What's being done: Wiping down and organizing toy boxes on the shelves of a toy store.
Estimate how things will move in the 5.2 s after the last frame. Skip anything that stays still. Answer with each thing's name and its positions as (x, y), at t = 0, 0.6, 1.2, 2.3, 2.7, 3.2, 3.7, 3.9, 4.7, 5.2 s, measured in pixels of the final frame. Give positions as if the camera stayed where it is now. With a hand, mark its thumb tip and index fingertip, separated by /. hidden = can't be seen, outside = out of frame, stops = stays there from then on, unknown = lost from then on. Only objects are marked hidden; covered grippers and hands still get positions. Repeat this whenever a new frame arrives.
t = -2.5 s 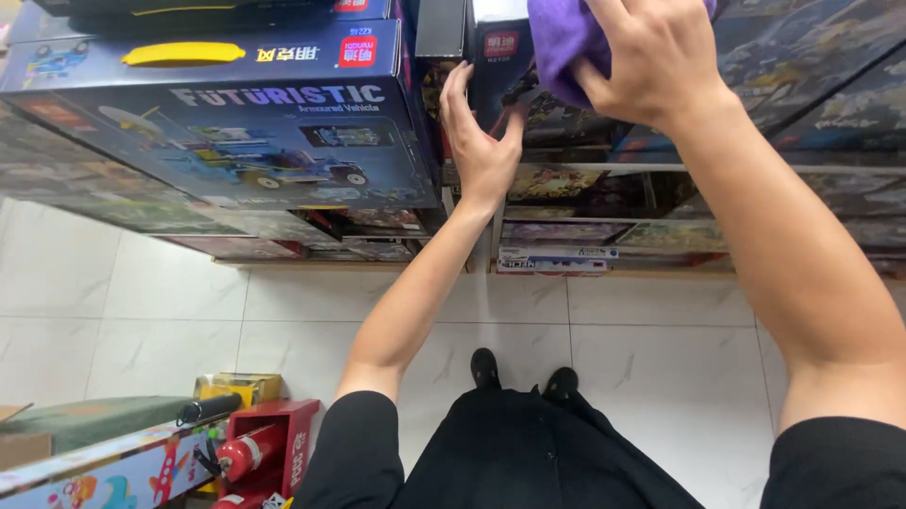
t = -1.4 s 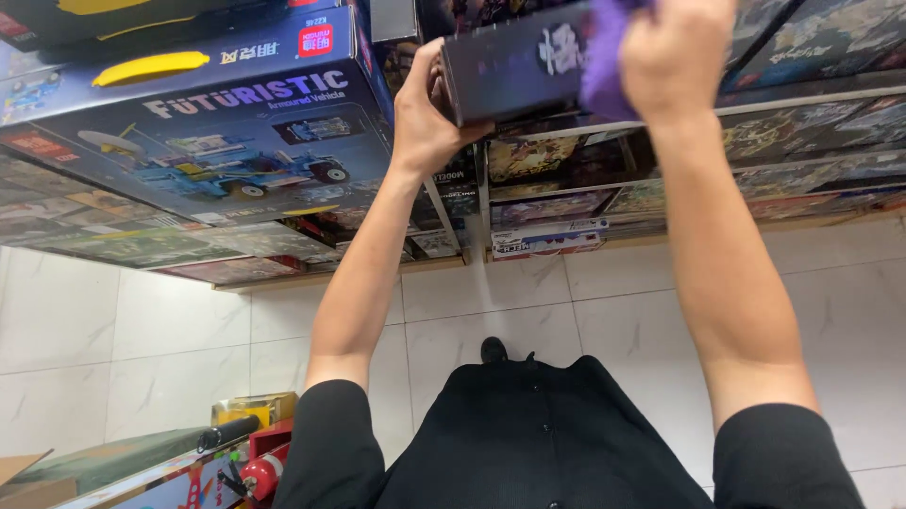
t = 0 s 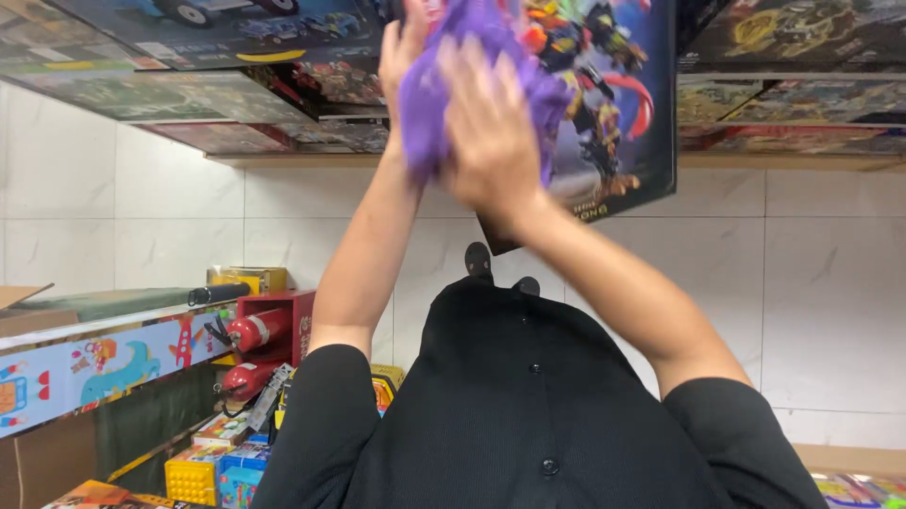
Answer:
purple cleaning cloth: (474, 92) (639, 155) (650, 243) (539, 208) (593, 121) (537, 199) (678, 86) (637, 151) (558, 270) (672, 159)
dark Wukong robot toy box: (559, 99) (498, 73) (553, 165) (565, 148) (553, 142) (521, 111) (545, 163) (519, 130) (560, 92) (502, 84)
left hand: (431, 29)/(423, 12) outside (455, 54)/(478, 72) (499, 153)/(485, 133) (485, 141)/(464, 119) (433, 138)/(461, 125) (455, 150)/(475, 137) (425, 133)/(452, 130) (458, 96)/(481, 87) (431, 131)/(427, 111)
right hand: (456, 136)/(451, 77) (642, 167)/(640, 142) (634, 212)/(627, 193) (508, 223)/(512, 182) (600, 128)/(615, 75) (515, 213)/(502, 180) (674, 48)/(672, 33) (626, 121)/(605, 102) (608, 108)/(591, 87) (613, 121)/(605, 105)

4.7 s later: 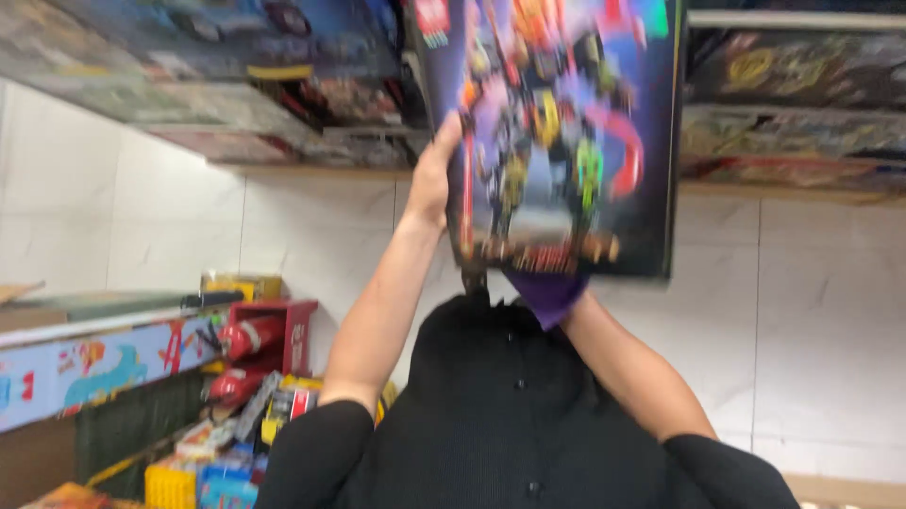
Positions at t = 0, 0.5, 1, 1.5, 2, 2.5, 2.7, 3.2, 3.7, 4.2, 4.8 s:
purple cleaning cloth: (546, 294) (659, 193) (596, 150) (601, 20) (590, 12) (575, 22) (580, 19) (584, 9) outside (495, 17) outside
dark Wukong robot toy box: (552, 127) (498, 116) (516, 64) outside outside outside outside outside outside outside outside
blue Futuristic armoured vehicle toy box: (234, 31) (234, 31) (234, 31) (234, 31) (234, 31) (234, 31) (234, 31) (234, 31) (234, 31) (234, 31) outside
left hand: (456, 125)/(479, 116) (429, 155)/(427, 136) (446, 114)/(397, 58) outside outside outside outside outside outside (407, 71)/(396, 60) (221, 96)/(238, 103)
right hand: (599, 142)/(583, 122) (603, 155)/(596, 139) (605, 137)/(614, 106) (615, 0)/outside outside outside outside outside outside outside unknown

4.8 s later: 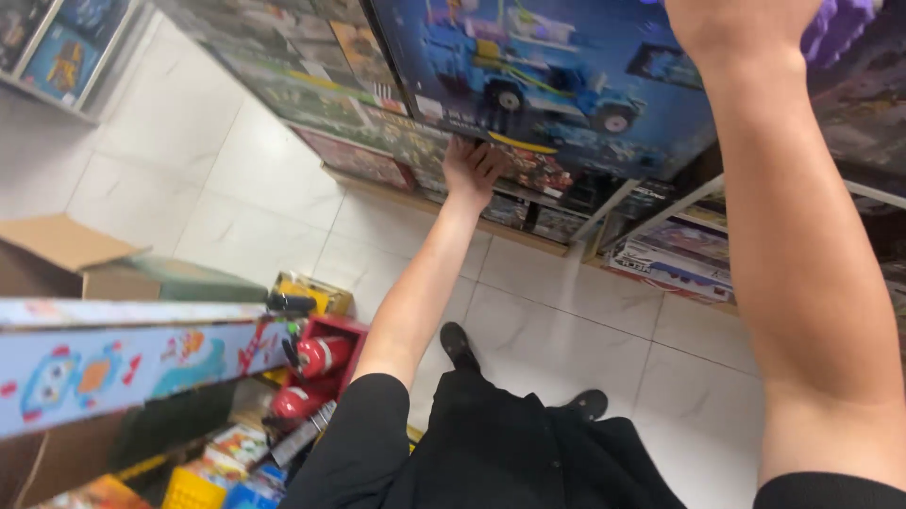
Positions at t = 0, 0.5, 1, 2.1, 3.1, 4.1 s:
purple cleaning cloth: (665, 57) outside (682, 7) hidden (606, 240) (564, 251)
blue Futuristic armoured vehicle toy box: (552, 78) outside outside (475, 28) (569, 263) (592, 273)
left hand: (453, 137)/(471, 149) (441, 107)/(468, 108) (410, 72)/(366, 42) (382, 74)/(348, 5) (457, 275)/(455, 230) (459, 270)/(464, 226)

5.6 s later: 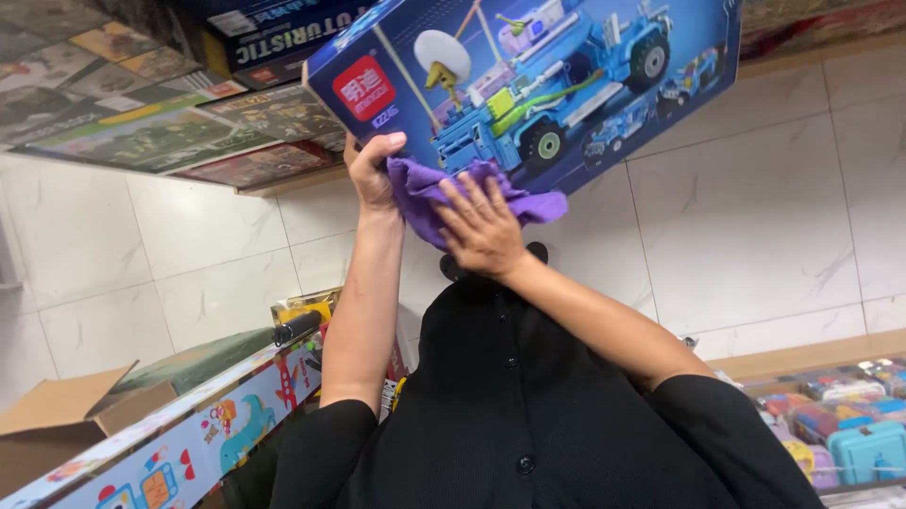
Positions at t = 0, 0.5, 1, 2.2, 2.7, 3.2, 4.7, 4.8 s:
purple cleaning cloth: (467, 198) (553, 210) (743, 72) outside hidden hidden hidden hidden
blue Futuristic armoured vehicle toy box: (538, 78) (526, 87) (504, 101) outside outside outside outside outside
left hand: (390, 141)/(386, 99) (396, 166)/(392, 115) (357, 183)/(353, 122) (207, 112)/(135, 41) unknown
right hand: (453, 219)/(449, 189) (592, 184)/(565, 155) (775, 55)/(745, 41) outside unknown

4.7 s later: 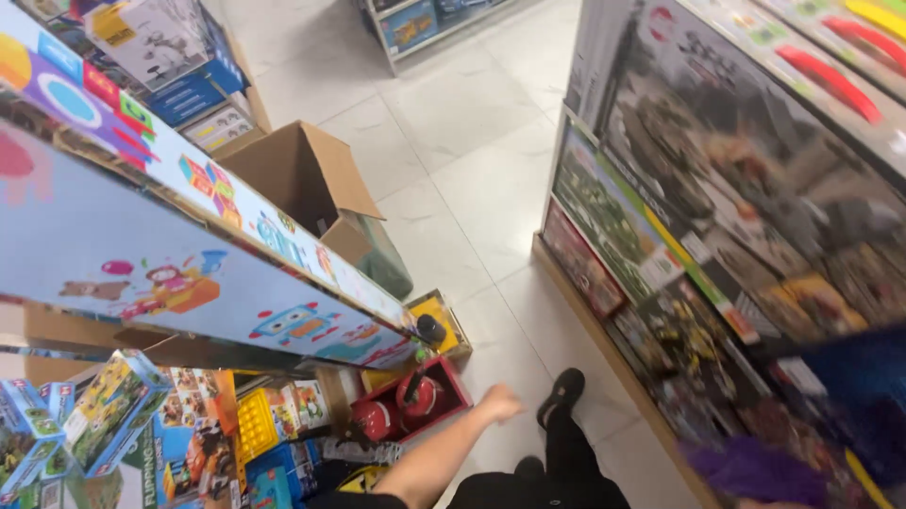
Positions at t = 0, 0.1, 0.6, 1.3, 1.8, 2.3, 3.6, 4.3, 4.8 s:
purple cleaning cloth: hidden hidden (580, 338) (514, 117) (546, 46) outside outside outside outside
left hand: (529, 409)/(519, 408) (491, 399)/(479, 400) (456, 295)/(454, 301) (544, 70)/(560, 62) (570, 17)/(576, 39) outside/(603, 7) outside outside outside

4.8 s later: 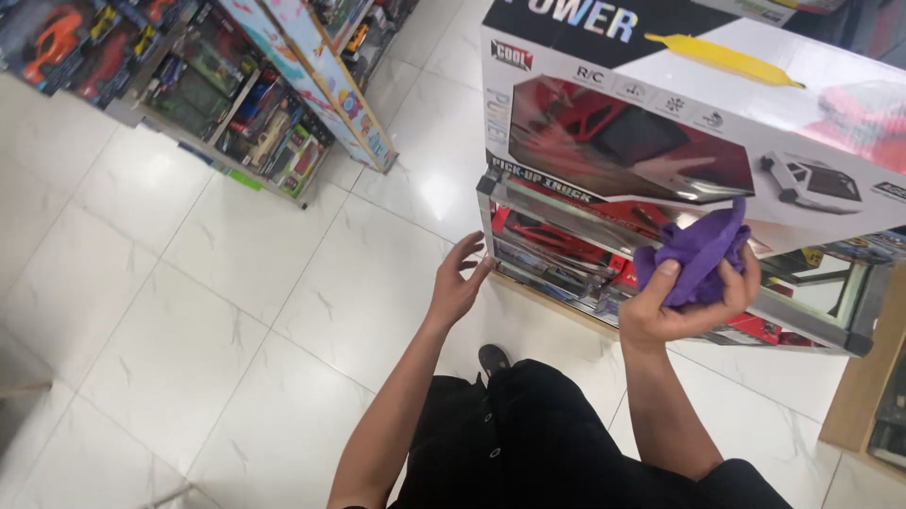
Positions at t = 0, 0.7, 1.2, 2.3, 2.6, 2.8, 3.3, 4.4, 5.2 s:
purple cleaning cloth: (694, 257) (579, 136) (602, 42) (690, 7) (673, 54) (760, 143) hidden (485, 147) (463, 80)
white and black POWER pick-up truck box: (694, 127) (694, 127) (690, 152) (664, 165) (669, 183) (668, 220) (614, 196) (529, 245) hidden
small red toy car box: hidden hidden hidden hidden (504, 47) (504, 47) (504, 47) (533, 126) (467, 73)
left hand: (492, 261)/(480, 233) (487, 129)/(532, 44) (497, 123)/(539, 62) (491, 102)/(535, 21) (487, 97)/(535, 4) (480, 95)/(538, 0) (471, 104)/(514, 2) (556, 71)/(559, 103) (455, 56)/(479, 75)
right hand: (672, 263)/(719, 260) (559, 135)/(572, 114) (538, 3)/outside (649, 14)/outside (645, 59)/(673, 25) (768, 124)/(788, 108) (574, 46)/(612, 39) (496, 156)/(510, 174) (467, 80)/(490, 87)

